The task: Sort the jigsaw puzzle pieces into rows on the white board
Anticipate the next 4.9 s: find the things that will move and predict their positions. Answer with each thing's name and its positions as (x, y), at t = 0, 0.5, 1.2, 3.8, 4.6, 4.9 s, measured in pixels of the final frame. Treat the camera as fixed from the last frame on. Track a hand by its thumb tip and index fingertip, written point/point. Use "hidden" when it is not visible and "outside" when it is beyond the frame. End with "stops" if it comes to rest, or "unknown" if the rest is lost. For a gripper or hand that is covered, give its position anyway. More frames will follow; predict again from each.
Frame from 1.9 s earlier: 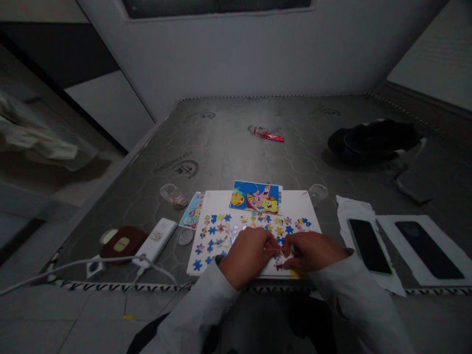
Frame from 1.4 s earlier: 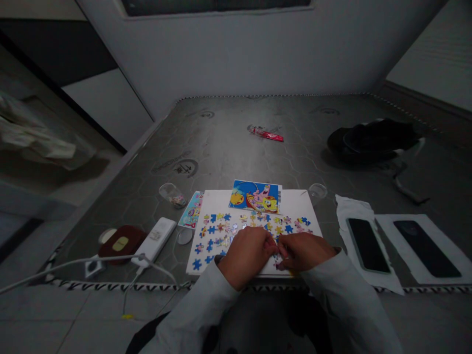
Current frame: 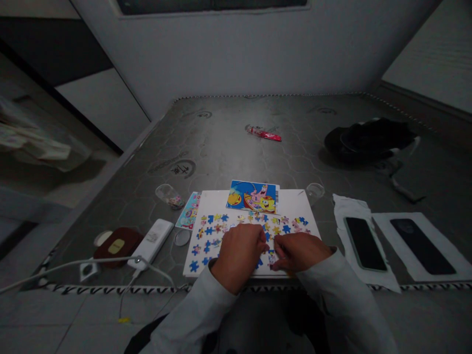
left hand: (265, 246)/(263, 244) (272, 257)/(265, 251) (272, 258)/(265, 252) unknown
right hand: (277, 266)/(285, 258) (283, 251)/(290, 250) (286, 249)/(293, 248) (290, 240)/(293, 241) (294, 237)/(300, 239) (307, 230)/(313, 233)

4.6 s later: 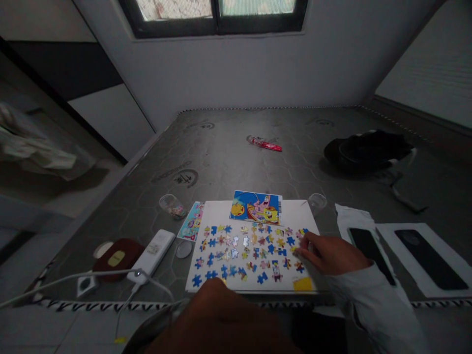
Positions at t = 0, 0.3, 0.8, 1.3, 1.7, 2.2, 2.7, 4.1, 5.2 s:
left hand: (254, 328)/(259, 340) (274, 284)/(274, 280) (279, 284)/(273, 270) (280, 280)/(274, 267) (280, 279)/(274, 267) (255, 276)/(251, 263) (216, 256)/(218, 247) (200, 249)/(208, 247) (247, 255)/(249, 247)
right hand: (300, 250)/(305, 251) (312, 242)/(318, 245) (310, 240)/(315, 243) (307, 241)/(313, 244) (306, 242)/(311, 245) (304, 242)/(308, 246) (299, 244)/(303, 246) unknown

